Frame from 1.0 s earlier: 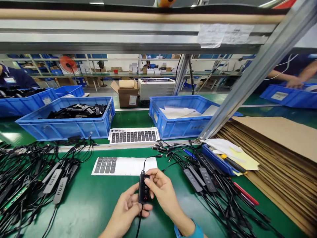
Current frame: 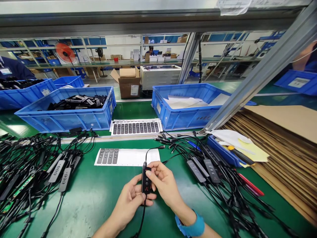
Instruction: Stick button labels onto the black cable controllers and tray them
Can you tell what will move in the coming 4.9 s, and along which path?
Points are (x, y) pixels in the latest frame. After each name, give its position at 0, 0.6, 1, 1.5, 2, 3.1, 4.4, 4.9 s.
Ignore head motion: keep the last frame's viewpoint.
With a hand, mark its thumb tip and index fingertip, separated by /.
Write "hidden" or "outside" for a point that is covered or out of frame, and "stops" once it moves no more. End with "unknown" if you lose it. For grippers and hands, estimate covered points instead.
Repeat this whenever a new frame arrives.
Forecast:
black cable controller: (146, 180) (147, 180) (147, 181) (146, 181) (146, 181) hidden (207, 200) (207, 200)
black button label: (115, 156) (115, 156) (115, 156) (115, 156) (115, 156) (115, 156) (145, 157) (146, 159)
left hand: (151, 192)/(149, 175) (150, 190)/(149, 176) (151, 190)/(149, 176) (151, 190)/(150, 176) (154, 192)/(154, 187) (139, 181)/(139, 163) unknown
right hand: (147, 170)/(147, 168) (145, 171)/(147, 168) (145, 172)/(146, 169) (146, 173)/(147, 167) (141, 177)/(142, 170) (187, 149)/(185, 139) (151, 164)/(149, 159) (154, 166)/(151, 160)

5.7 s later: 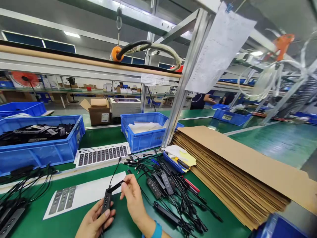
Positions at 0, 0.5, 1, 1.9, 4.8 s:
black cable controller: (106, 203) (108, 208) (110, 208) (111, 209) (136, 171)
black button label: (116, 186) (118, 196) (113, 209) (113, 210) hidden
left hand: (113, 208)/(108, 198) (112, 219)/(111, 200) (114, 221)/(114, 201) (114, 220)/(114, 201) unknown
right hand: (123, 182)/(123, 184) (122, 183)/(123, 187) (110, 196)/(114, 195) (110, 197)/(113, 197) (135, 174)/(134, 162)

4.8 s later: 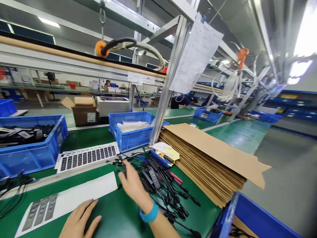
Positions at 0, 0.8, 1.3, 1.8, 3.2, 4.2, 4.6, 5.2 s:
black cable controller: (124, 171) (132, 185) stops
black cable controller: outside outside hidden hidden (101, 216) stops
black button label: (51, 207) (51, 207) (99, 184) (100, 187) (100, 215) (99, 216) stops
right hand: (123, 173)/(121, 161) (45, 207)/(39, 211) (102, 182)/(104, 182) (103, 185)/(105, 184) (94, 201)/(97, 199) (94, 202)/(97, 200) (95, 202)/(97, 200) (88, 225)/(94, 195)

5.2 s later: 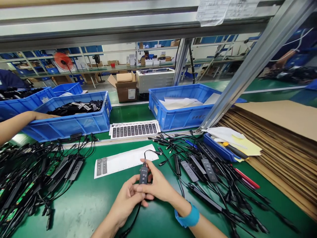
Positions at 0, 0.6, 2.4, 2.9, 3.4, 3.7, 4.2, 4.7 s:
black cable controller: (76, 170) (76, 170) hidden (102, 159) (141, 179) (144, 179) stops
black button label: (105, 166) (105, 166) (140, 163) (142, 166) (147, 177) (146, 181) stops
left hand: (150, 191)/(148, 178) (147, 180)/(149, 183) unknown
right hand: (138, 185)/(141, 163) (142, 176)/(138, 162) (142, 167)/(147, 164) (148, 165)/(149, 164) (145, 169)/(148, 168) (143, 172)/(146, 169) stops

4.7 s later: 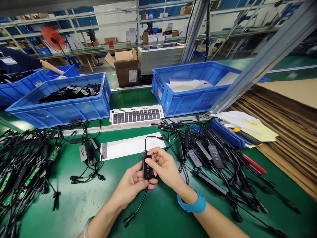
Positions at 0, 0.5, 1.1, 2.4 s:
white label backing sheet: (132, 145) (132, 145) (132, 145) (139, 150)
left hand: (154, 180)/(153, 161) (154, 178)/(153, 161) (154, 180)/(154, 169) (151, 175)/(144, 154)
right hand: (145, 160)/(148, 157) (146, 159)/(146, 157) (141, 171)/(144, 149) (138, 144)/(133, 140)

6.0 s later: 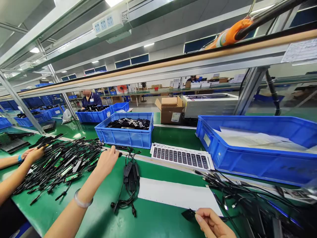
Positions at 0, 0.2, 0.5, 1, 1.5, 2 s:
black cable controller: (116, 154) (111, 151) (130, 148) (188, 222) (195, 228) (195, 230)
black button label: hidden (189, 217) (199, 209) (209, 226) (198, 229) (197, 230)
left hand: (113, 159)/(118, 156) (110, 155)/(110, 150) (132, 152)/(131, 147) outside/(190, 218) outside/(199, 226) outside/(199, 226)

